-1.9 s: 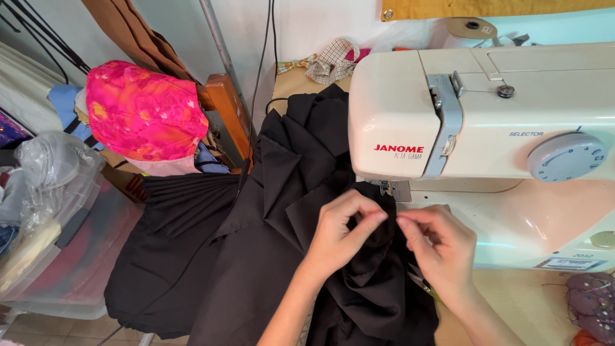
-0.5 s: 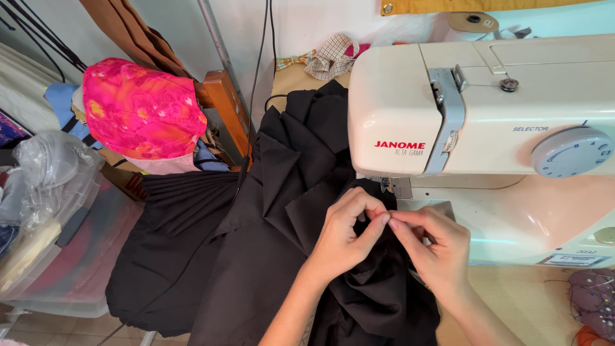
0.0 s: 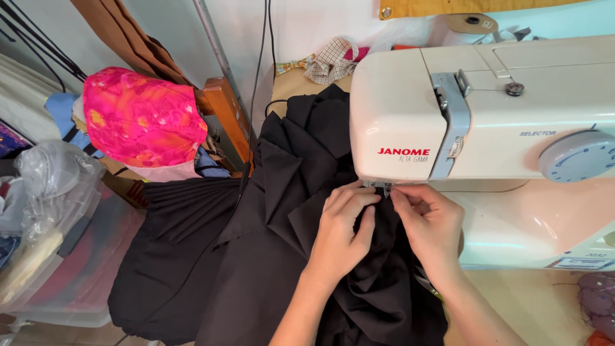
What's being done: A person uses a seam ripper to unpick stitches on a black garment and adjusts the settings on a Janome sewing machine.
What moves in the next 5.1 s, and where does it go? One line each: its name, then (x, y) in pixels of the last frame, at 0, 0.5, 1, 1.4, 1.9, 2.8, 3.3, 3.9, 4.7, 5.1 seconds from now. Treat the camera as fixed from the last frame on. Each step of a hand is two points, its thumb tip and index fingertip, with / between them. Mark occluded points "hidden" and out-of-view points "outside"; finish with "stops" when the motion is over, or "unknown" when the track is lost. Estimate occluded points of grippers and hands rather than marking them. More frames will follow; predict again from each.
right hand: (398, 196)/(395, 192) (395, 193)/(396, 197) (397, 193)/(397, 205) (396, 193)/(396, 208) (394, 190)/(394, 208) (393, 190)/(395, 197) stops

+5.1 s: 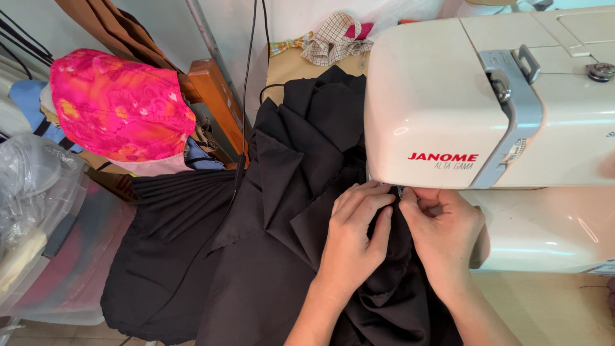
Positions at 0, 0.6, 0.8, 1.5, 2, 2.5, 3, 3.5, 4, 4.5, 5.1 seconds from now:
left hand: (388, 210)/(395, 200) (387, 210)/(395, 199) (388, 210)/(395, 198) (395, 192)/(393, 187) (400, 190)/(398, 192) (365, 196)/(366, 198) (345, 198)/(345, 200) (317, 195)/(318, 197) (386, 204)/(383, 186) (398, 209)/(396, 212) (376, 175)/(369, 192)
right hand: (411, 191)/(410, 203) (408, 189)/(411, 199) (408, 188)/(413, 204) (416, 200)/(412, 184) (424, 200)/(414, 185) (446, 198)/(432, 203) (416, 211)/(411, 196) (386, 232)/(400, 247) (429, 206)/(433, 216) (416, 208)/(408, 201) (429, 210)/(416, 201)

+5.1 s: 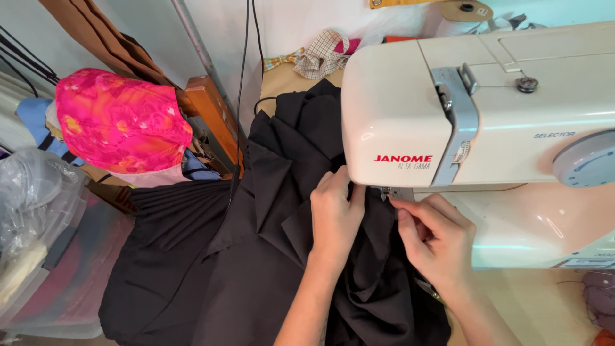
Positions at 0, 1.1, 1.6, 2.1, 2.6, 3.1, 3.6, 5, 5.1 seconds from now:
black garment: (300, 229) (316, 246) (312, 243) (307, 244) (309, 244) (310, 248) (310, 248) (312, 239) (311, 240)
left hand: (358, 179)/(351, 195) (400, 225)/(385, 190) (400, 225)/(385, 188) (398, 227)/(380, 191) (395, 223)/(377, 193) (395, 223)/(376, 195) (395, 224)/(377, 195) (399, 219)/(378, 190) (399, 219)/(378, 190)

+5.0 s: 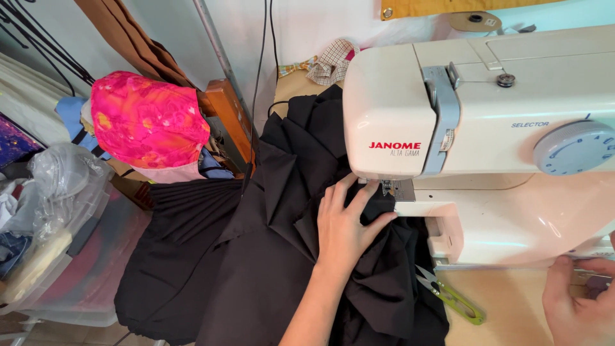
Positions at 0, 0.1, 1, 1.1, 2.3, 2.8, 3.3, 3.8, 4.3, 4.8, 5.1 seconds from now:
left hand: (392, 212)/(373, 182) (392, 211)/(373, 183) (394, 208)/(372, 181) (394, 207)/(372, 181) (374, 211)/(376, 195) (370, 220)/(379, 204) (370, 217)/(376, 196) (368, 217)/(377, 207) (366, 228)/(377, 196) (370, 257)/(353, 248) (366, 252)/(353, 254)
right hand: (568, 256)/(576, 267) (568, 256)/(583, 262) (495, 264)/(483, 254) (418, 245)/(412, 232) (383, 234)/(390, 220) (388, 242)/(383, 239) (388, 244)/(381, 241) (387, 247)/(380, 247) (385, 238)/(375, 238) (396, 230)/(392, 232) (397, 225)/(396, 230)

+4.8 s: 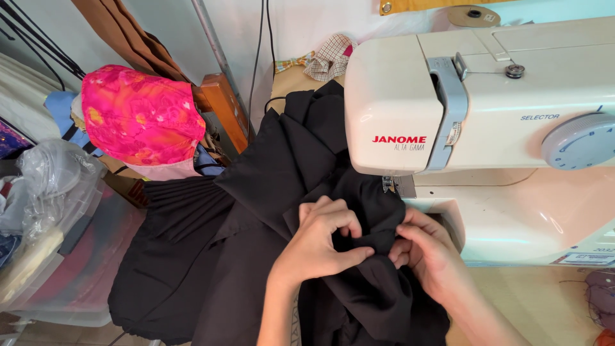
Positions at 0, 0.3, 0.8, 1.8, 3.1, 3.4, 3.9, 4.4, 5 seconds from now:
left hand: (372, 254)/(355, 245) (368, 249)/(356, 251) (394, 281)/(369, 286) (365, 217)/(365, 190) (360, 194)/(369, 184) (360, 190)/(369, 180) (359, 224)/(372, 181) (349, 198)/(351, 196) (343, 198)/(344, 197)
right hand: (398, 226)/(394, 229) (399, 222)/(397, 226) (386, 241)/(381, 240) (397, 248)/(375, 239) (391, 244)/(388, 252) (393, 244)/(388, 249) (387, 239)/(375, 239) (398, 242)/(400, 241) (391, 245)/(377, 248)

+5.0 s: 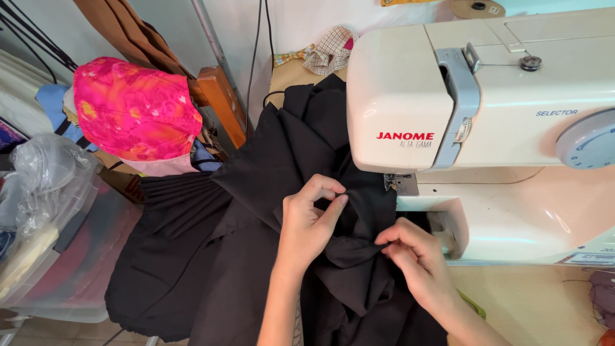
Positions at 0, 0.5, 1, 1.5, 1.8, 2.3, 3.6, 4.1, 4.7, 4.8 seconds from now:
left hand: (342, 197)/(343, 196) (340, 192)/(343, 191) (337, 189)/(344, 190) (337, 195)/(362, 188) (367, 210)/(372, 191) (375, 212)/(372, 183) (363, 198)/(369, 174) (368, 215)/(372, 210) (357, 195)/(366, 193) (357, 193)/(366, 190)
right hand: (392, 245)/(377, 249) (385, 257)/(385, 253) (394, 248)/(400, 277) (389, 252)/(399, 268) (390, 257)/(395, 272) (385, 260)/(390, 267) (382, 246)/(383, 244) (382, 252)/(382, 251) (381, 255)/(391, 260) (379, 253)/(388, 257)

